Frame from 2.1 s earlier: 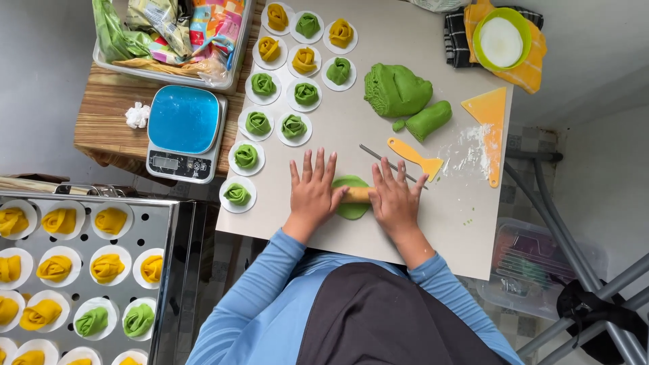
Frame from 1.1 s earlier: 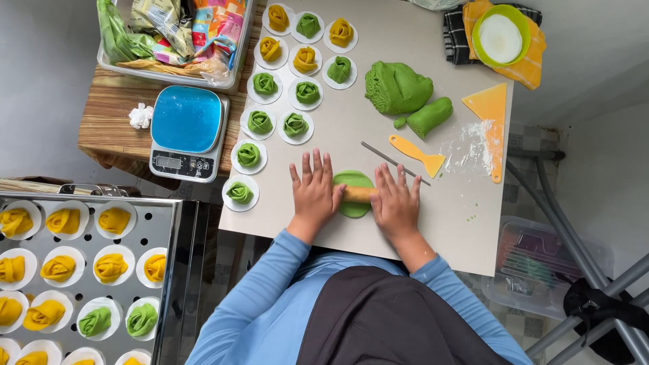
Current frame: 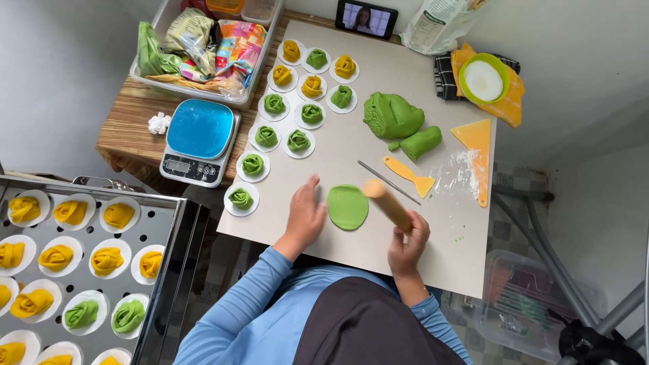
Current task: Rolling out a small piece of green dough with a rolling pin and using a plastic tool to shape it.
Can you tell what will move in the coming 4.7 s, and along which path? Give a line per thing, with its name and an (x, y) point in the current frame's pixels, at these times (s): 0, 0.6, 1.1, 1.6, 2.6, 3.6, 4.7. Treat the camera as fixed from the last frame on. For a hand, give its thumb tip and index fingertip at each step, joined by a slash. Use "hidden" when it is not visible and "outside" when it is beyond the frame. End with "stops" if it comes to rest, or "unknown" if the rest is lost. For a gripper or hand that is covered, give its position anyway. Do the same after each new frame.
wooden rolling pin: (391, 208) (441, 205) (441, 203) (438, 199) (437, 199) (430, 195) (417, 190)
left hand: (322, 205)/(316, 178) (354, 193)/(351, 188) (351, 207)/(354, 199) (341, 233)/(329, 191) (345, 225)/(331, 178) (342, 217)/(325, 183) (350, 220)/(333, 180)
right hand: (398, 225)/(411, 212) (429, 230)/(432, 213) (429, 230)/(431, 213) (428, 228)/(431, 209) (427, 225)/(428, 208) (423, 219)/(421, 205) (417, 215)/(412, 202)

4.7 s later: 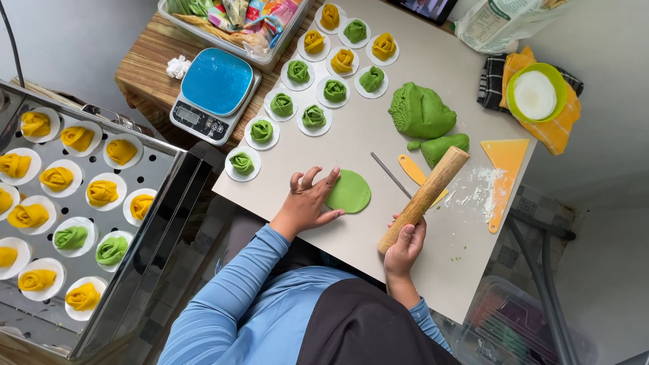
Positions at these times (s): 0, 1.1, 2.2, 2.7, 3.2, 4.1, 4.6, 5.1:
wooden rolling pin: (423, 200) (329, 221) (333, 166) (328, 158) (324, 157) (338, 165) (344, 209) (345, 191)
left hand: (345, 213)/(337, 169) (325, 198)/(320, 190) (319, 195)/(309, 188) (318, 191)/(307, 186) (315, 190)/(306, 185) (318, 193)/(311, 186) (330, 202)/(313, 194) (340, 163)/(323, 129)
right hand: (415, 226)/(414, 211) (332, 244)/(339, 218) (440, 196)/(464, 180) (344, 222)/(362, 183) (300, 240)/(319, 196) (311, 230)/(317, 205) (374, 209)/(384, 198) (376, 181)/(391, 159)

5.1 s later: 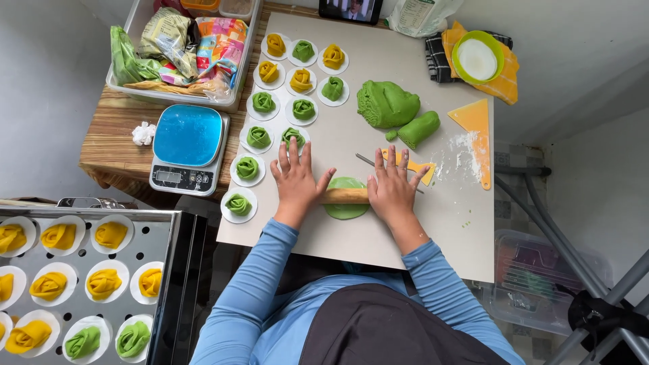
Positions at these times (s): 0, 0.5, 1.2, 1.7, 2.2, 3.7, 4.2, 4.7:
wooden rolling pin: (347, 196) (345, 184) (349, 210) (347, 182) (348, 189) (350, 208) (348, 187) (349, 207)
left hand: (334, 171)/(307, 146) (328, 144)/(305, 123) (333, 199)/(308, 168) (335, 142)/(300, 114) (336, 163)/(303, 133) (341, 211)/(318, 176) (343, 168)/(314, 135) (343, 209)/(317, 176)
right hand: (371, 178)/(378, 152) (367, 159)/(381, 130) (363, 212)/(380, 182) (362, 157)/(382, 127) (362, 172)/(377, 143) (362, 215)/(378, 183) (356, 172)/(376, 141) (362, 214)/(379, 180)

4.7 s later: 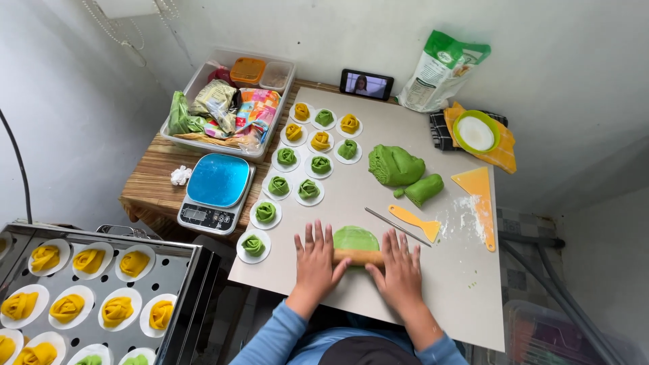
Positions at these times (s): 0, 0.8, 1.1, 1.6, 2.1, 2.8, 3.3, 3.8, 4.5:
wooden rolling pin: (357, 259) (356, 249) (355, 260) (358, 234) (353, 255) (353, 259) (357, 235) (353, 258) (356, 239)
left hand: (351, 260)/(329, 226) (352, 245)/(328, 210) (350, 271)/(326, 233) (356, 215)/(329, 183) (348, 259)/(326, 224) (346, 266)/(324, 231) (351, 217)/(328, 185) (346, 267)/(325, 230) (351, 227)/(328, 196)
right hand: (368, 267)/(386, 234) (365, 246)/(382, 220) (367, 269)/(382, 242) (367, 215)/(386, 192) (368, 258)/(380, 229) (365, 269)/(379, 238) (366, 216)/(383, 192) (363, 268)/(378, 237) (364, 225)/(380, 202)

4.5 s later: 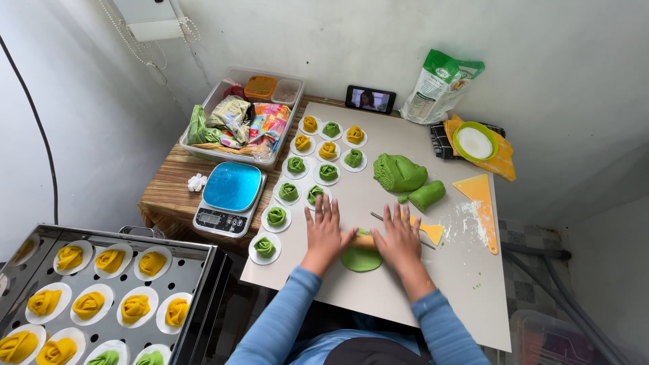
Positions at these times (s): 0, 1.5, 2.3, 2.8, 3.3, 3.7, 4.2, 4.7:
wooden rolling pin: (363, 240) (359, 242) (358, 249) (359, 245) (359, 239) (357, 249) (359, 240) (357, 256)
left hand: (358, 229)/(336, 200) (355, 236)/(332, 206) (355, 255)/(331, 222) (350, 245)/(332, 214) (353, 231)/(333, 203) (349, 251)/(331, 221) (353, 235)/(333, 209) (350, 268)/(331, 236)
right hand: (371, 227)/(385, 206) (371, 233)/(383, 213) (371, 249)/(382, 226) (370, 243)/(381, 223) (368, 230)/(382, 208) (370, 252)/(381, 227) (369, 234)/(382, 213) (368, 269)/(380, 238)

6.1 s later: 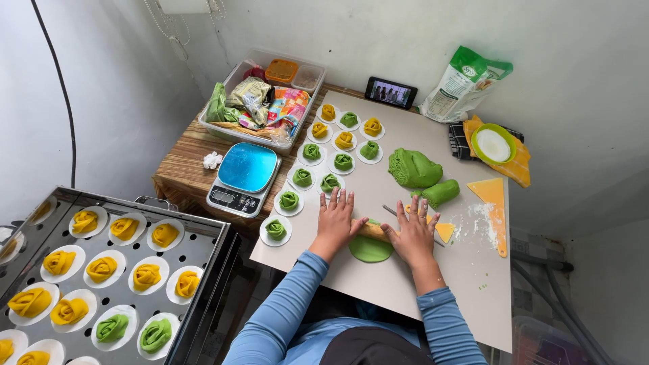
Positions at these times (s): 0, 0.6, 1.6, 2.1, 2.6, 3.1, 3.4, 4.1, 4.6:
wooden rolling pin: (373, 231) (371, 238) (373, 231) (371, 241) (371, 237) (372, 233) (373, 229) (372, 226) (366, 244)
left hand: (367, 219)/(353, 194) (364, 236)/(348, 209) (368, 218)/(351, 193) (362, 240)/(350, 211) (364, 231)/(349, 201) (366, 226)/(350, 197) (366, 214)/(349, 188) (368, 210)/(351, 183) (354, 247)/(343, 219)
right hand: (380, 223)/(399, 203) (378, 239)/(396, 216) (382, 221)/(400, 204) (378, 241)/(397, 221) (381, 233)/(399, 211) (384, 229)/(402, 206) (385, 220)/(406, 195) (382, 209)/(405, 188) (376, 258)/(389, 231)

